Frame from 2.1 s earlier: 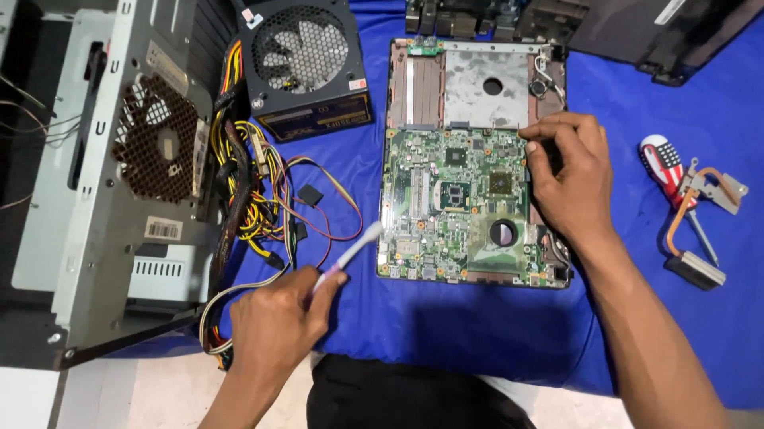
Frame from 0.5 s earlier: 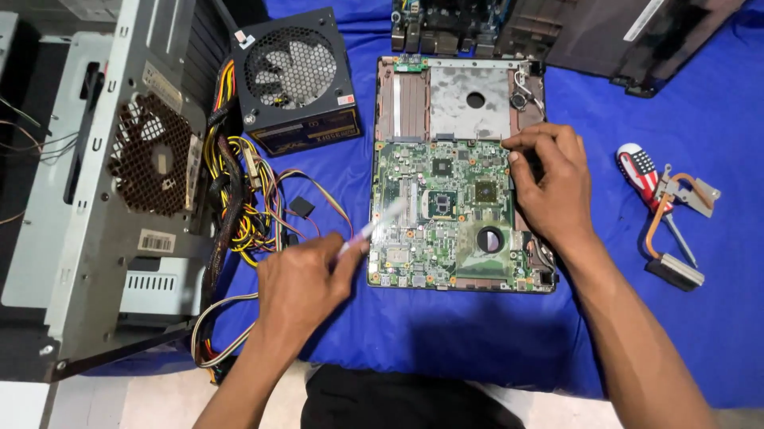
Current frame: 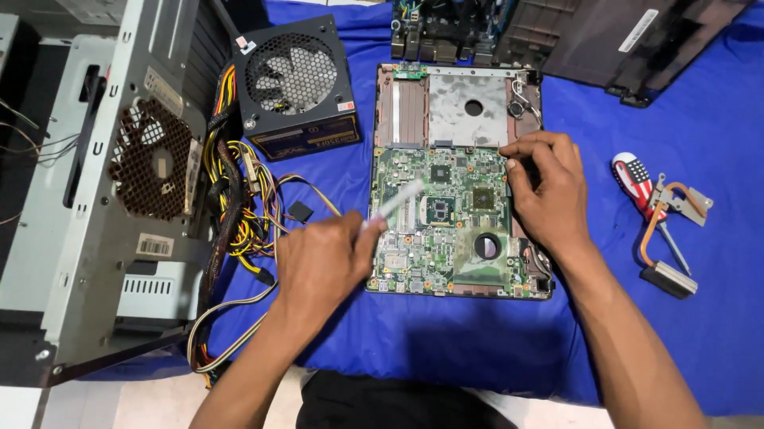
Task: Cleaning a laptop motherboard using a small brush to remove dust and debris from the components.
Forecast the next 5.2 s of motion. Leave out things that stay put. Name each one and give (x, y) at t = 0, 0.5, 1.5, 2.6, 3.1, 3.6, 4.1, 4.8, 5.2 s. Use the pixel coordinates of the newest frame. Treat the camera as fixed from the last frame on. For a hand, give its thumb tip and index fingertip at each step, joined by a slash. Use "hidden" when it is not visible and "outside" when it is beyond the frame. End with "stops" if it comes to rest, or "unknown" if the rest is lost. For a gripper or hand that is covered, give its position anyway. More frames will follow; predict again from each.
white and purple toothbrush: (378, 218) (369, 204) (370, 195) (474, 158) (468, 164) (462, 163) (423, 176) (487, 165) (512, 167)
left hand: (375, 226)/(350, 247) (372, 216)/(347, 235) (371, 208)/(347, 224) (473, 175)/(490, 161) (378, 160)/(381, 154) (367, 163)/(370, 144) stops
right hand: (509, 163)/(503, 154) (507, 166)/(502, 154) (509, 163)/(504, 152) (489, 198)/(490, 171) (509, 174)/(484, 161) (515, 181)/(482, 161) (473, 196)/(440, 174) (543, 183)/(510, 160) (566, 184)/(538, 161)

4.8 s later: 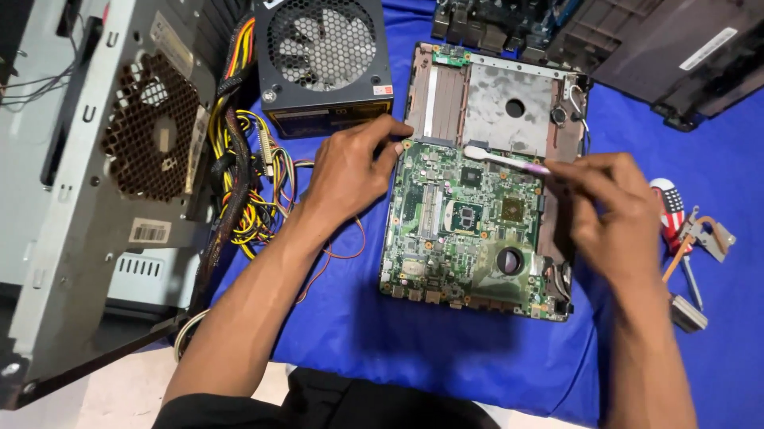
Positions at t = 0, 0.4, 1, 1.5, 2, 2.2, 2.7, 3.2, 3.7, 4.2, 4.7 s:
white and purple toothbrush: (525, 166) (551, 172) (521, 184) (529, 196) (526, 208) (527, 201) (540, 210) (540, 204) (578, 176) (594, 177) (591, 192)
right hand: (583, 196)/(554, 165) (606, 199)/(583, 171) (574, 200)/(546, 184) (586, 205)/(558, 185) (543, 213)/(552, 206) (543, 207)/(554, 195) (559, 215)/(566, 199) (557, 208)/(573, 205) (599, 183)/(616, 185) (618, 183)/(636, 186) (612, 192)/(626, 195)

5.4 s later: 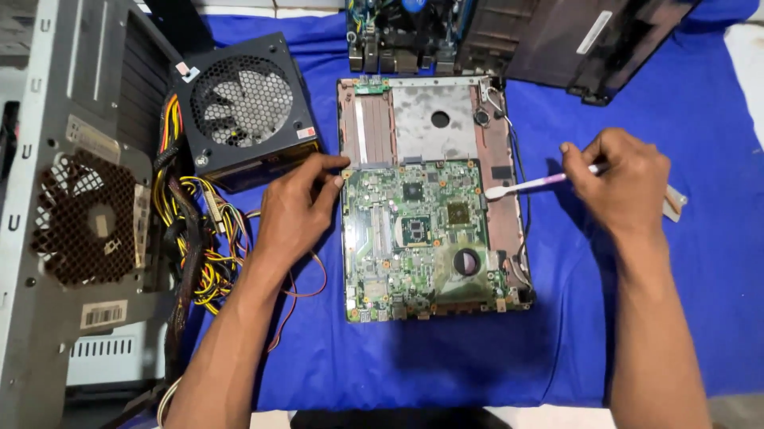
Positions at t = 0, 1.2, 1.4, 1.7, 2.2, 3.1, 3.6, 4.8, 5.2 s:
white and purple toothbrush: (547, 181) (524, 174) (520, 184) (512, 174) (520, 160) (529, 163) (493, 196) (426, 178) (411, 180)
right hand: (572, 147)/(592, 170) (558, 141)/(575, 168) (540, 152)/(561, 169) (540, 140)/(558, 163) (527, 155)/(550, 154) (537, 164)/(558, 163) (503, 197)/(513, 192) (448, 185)/(450, 184) (446, 193)/(431, 188)

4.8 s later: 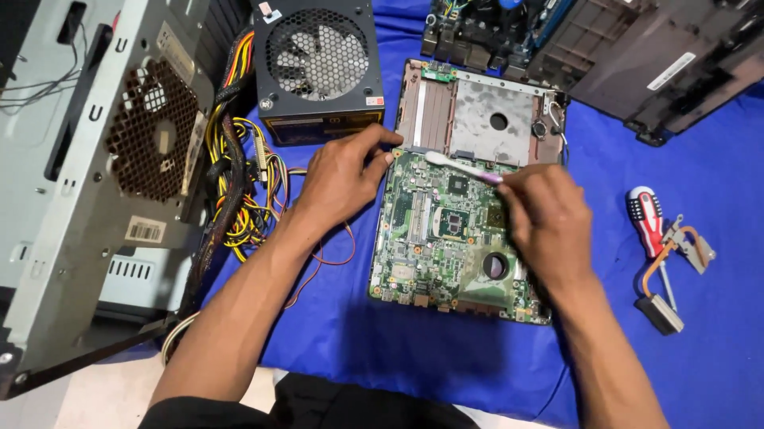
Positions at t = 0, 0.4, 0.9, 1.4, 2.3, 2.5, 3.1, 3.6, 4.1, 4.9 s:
white and purple toothbrush: (481, 174) (465, 173) (452, 176) (450, 187) (477, 194) (470, 196) (495, 196) (495, 180) (485, 175) (493, 192)
right hand: (502, 186)/(505, 185) (497, 192)/(484, 184) (485, 196)/(469, 187) (482, 203)/(472, 197) (516, 212)/(496, 192) (506, 213)/(487, 196) (532, 211)/(516, 194) (535, 201)/(514, 181) (538, 210)/(505, 178) (536, 210)/(514, 188)

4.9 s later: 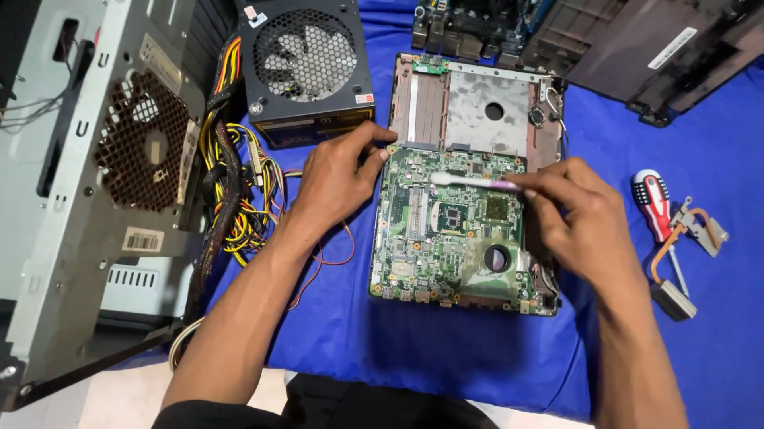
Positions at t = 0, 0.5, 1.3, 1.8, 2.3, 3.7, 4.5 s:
white and purple toothbrush: (491, 184) (468, 182) (509, 190) (468, 182) (486, 178) (460, 250) (434, 246)
right hand: (535, 199)/(512, 178) (517, 211)/(486, 181) (557, 200)/(535, 181) (512, 204)/(491, 187) (526, 195)/(506, 179) (485, 295)/(488, 291) (436, 280)/(438, 270)

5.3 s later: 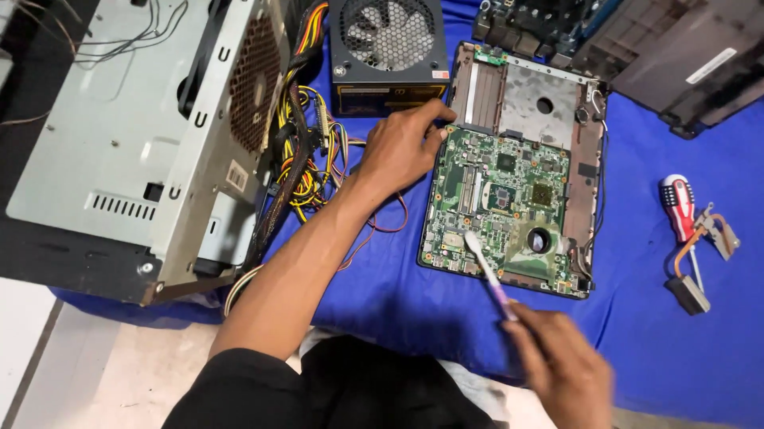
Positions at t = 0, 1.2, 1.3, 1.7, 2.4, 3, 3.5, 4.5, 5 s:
white and purple toothbrush: (494, 286) (474, 273) (496, 269) (481, 273) (484, 266) (475, 263) (490, 242) (508, 151) (508, 153)
right hand: (512, 329)/(515, 304) (503, 295)/(494, 273) (526, 288)/(522, 270) (510, 290)/(504, 273) (515, 282)/(507, 266) (507, 284)/(497, 261) (521, 264)/(510, 243) (535, 158)/(527, 151) (535, 165)/(525, 156)

